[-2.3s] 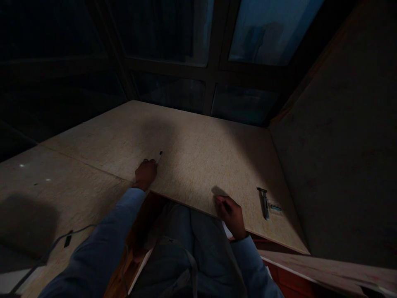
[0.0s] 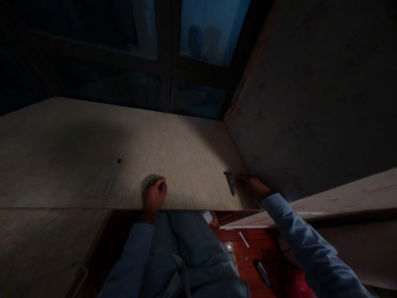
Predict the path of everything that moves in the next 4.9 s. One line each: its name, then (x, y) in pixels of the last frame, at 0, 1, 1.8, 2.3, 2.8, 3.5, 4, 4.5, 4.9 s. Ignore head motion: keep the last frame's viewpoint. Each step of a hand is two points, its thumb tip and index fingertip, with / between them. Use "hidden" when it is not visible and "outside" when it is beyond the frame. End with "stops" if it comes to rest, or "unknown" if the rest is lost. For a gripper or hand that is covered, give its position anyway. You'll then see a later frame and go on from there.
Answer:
clear razor cartridge case: (241, 184) (170, 168) (126, 175) (125, 176) (130, 172) stops
black and silver razor: (230, 182) (230, 182) (230, 182) (230, 182) (230, 182) (230, 182) (231, 180) (231, 180) (218, 183)
left hand: (164, 184)/(165, 181) (162, 185)/(166, 183) (164, 189)/(165, 187) (165, 189)/(166, 188) (163, 187)/(165, 188) (158, 183)/(160, 185) (148, 181)/(143, 178) (143, 182)/(140, 179) (142, 183)/(141, 180)
right hand: (241, 186)/(237, 176) (171, 174)/(170, 164) (122, 181)/(126, 176) (124, 176)/(123, 176) unknown

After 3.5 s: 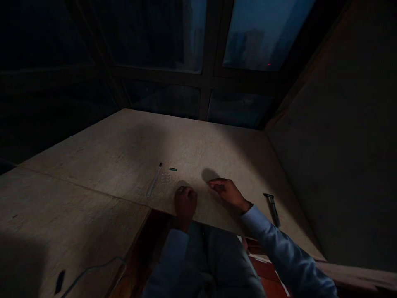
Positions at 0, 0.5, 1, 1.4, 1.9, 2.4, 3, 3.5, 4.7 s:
black and silver razor: (273, 209) (274, 206) (274, 205) (257, 206) (205, 191) (191, 186) (176, 181) (177, 188) (177, 188)
left hand: (192, 192)/(193, 193) (183, 187)/(179, 183) (178, 188)/(176, 184) (177, 188)/(176, 185) (176, 189)/(174, 183) (175, 189)/(171, 183) (176, 190)/(175, 184) stops
right hand: (212, 185)/(207, 184) (282, 206)/(279, 200) (274, 204)/(272, 203) (260, 202)/(256, 202) (207, 190)/(206, 189) unknown

